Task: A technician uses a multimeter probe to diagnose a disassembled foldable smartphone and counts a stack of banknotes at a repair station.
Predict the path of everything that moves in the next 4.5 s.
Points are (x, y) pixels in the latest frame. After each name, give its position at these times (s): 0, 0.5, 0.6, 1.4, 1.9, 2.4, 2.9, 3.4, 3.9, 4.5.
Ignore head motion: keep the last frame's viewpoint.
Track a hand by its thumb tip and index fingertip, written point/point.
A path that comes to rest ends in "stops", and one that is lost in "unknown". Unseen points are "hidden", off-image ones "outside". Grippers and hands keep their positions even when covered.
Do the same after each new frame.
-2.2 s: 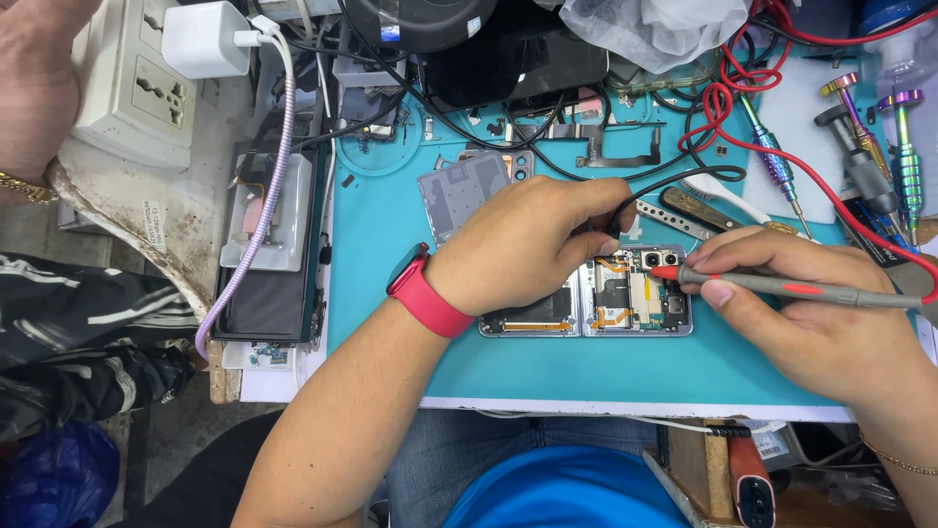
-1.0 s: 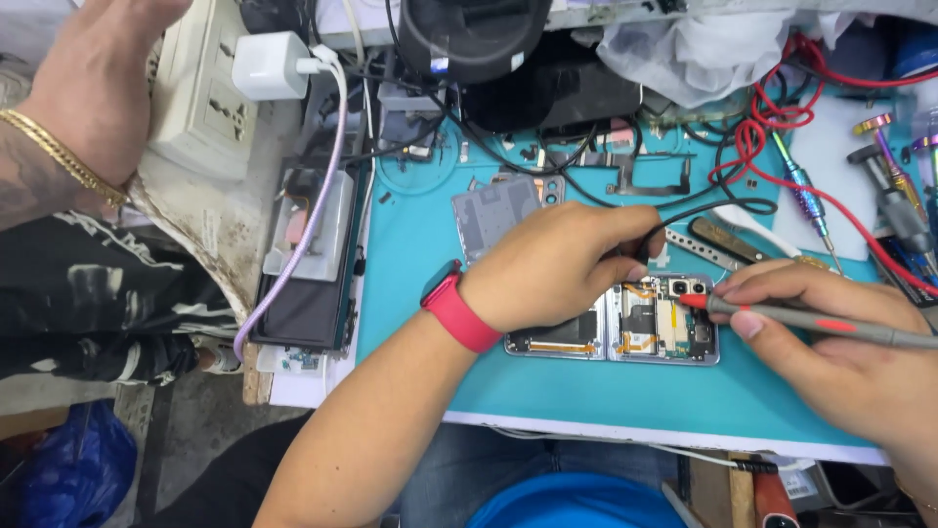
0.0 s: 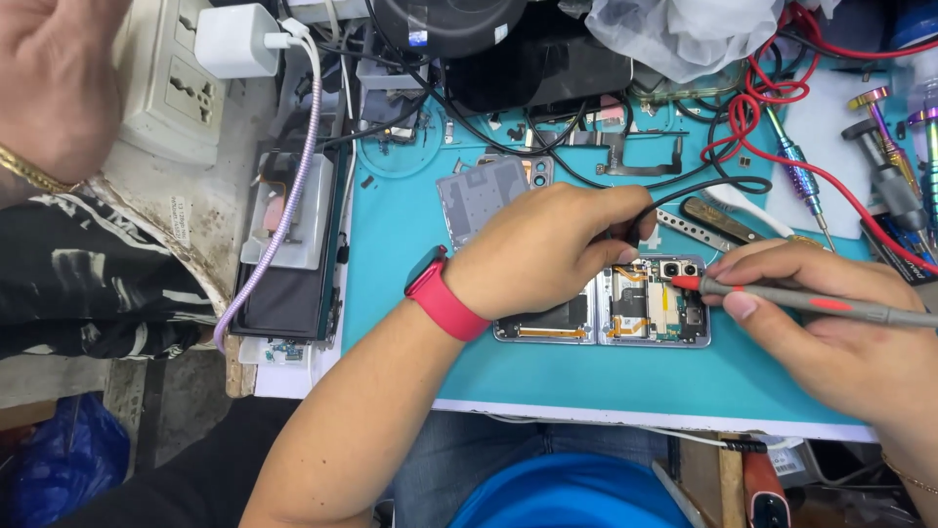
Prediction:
grey and red multimeter probe: (808, 301) (809, 304) (810, 303) (840, 301) (803, 264) (809, 256) (804, 259) (800, 263) (800, 268) (820, 287)
right hand: (732, 295)/(727, 284) (731, 299)/(724, 283) (731, 299)/(724, 282) (764, 285)/(743, 264) (717, 254)/(712, 261) (717, 256)/(709, 255) (715, 261)/(703, 259) (714, 261)/(704, 260) (710, 263)/(701, 265) (736, 284)/(767, 286)

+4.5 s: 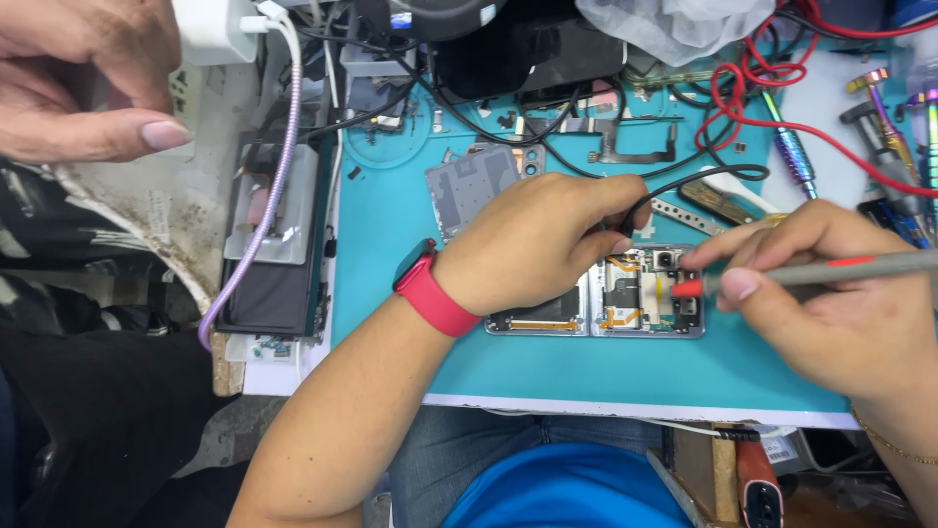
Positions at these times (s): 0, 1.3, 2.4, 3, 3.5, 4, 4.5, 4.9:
right hand: (729, 271)/(760, 272) (706, 293)/(741, 313) (704, 295)/(738, 312) (706, 295)/(740, 311) (707, 295)/(744, 312) (707, 296)/(738, 312) (707, 291)/(740, 308) (727, 272)/(738, 280)

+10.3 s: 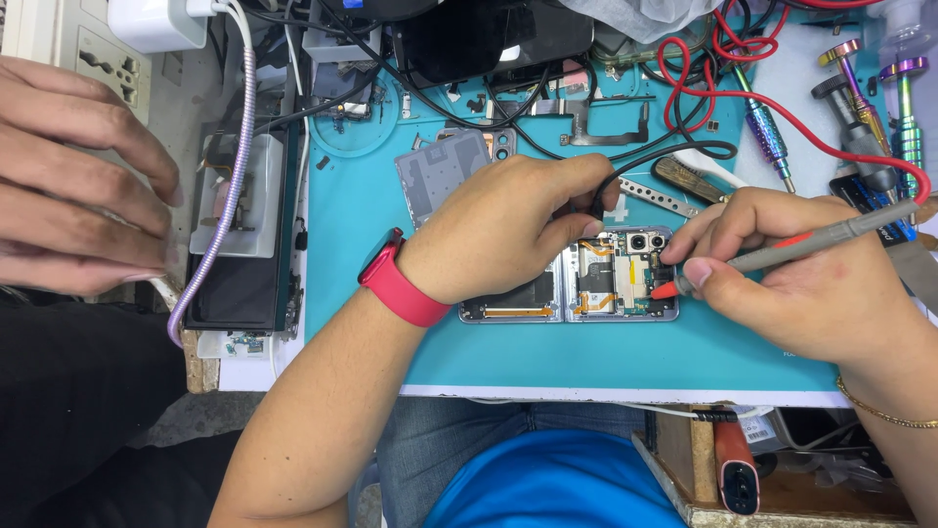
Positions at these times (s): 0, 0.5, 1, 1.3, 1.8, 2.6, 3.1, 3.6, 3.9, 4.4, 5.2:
grey and red multimeter probe: (783, 249) (786, 250) (782, 251) (780, 251) (783, 253) (778, 255) (781, 253) (828, 219) (830, 237) (818, 242) (813, 242)
right hand: (687, 264)/(716, 281) (690, 266)/(727, 285) (689, 271)/(720, 287) (689, 270)/(720, 285) (689, 270)/(722, 285) (686, 272)/(717, 287) (685, 273)/(715, 288) (724, 223)/(708, 212) (715, 243)/(717, 251) (701, 243)/(718, 267) (701, 245)/(716, 266)

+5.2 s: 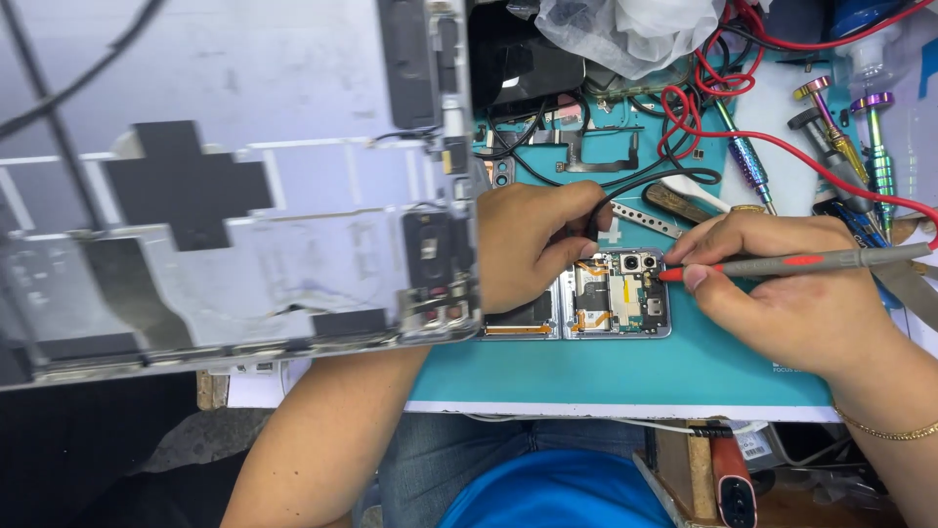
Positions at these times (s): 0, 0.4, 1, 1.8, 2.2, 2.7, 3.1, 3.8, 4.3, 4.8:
right hand: (688, 265)/(703, 285) (687, 264)/(702, 285) (686, 264)/(690, 274) (685, 262)/(689, 275) (688, 264)/(694, 277) (689, 264)/(694, 278) (687, 263)/(692, 275) (686, 267)/(698, 288) (720, 244)/(687, 245) (687, 263)/(683, 263)

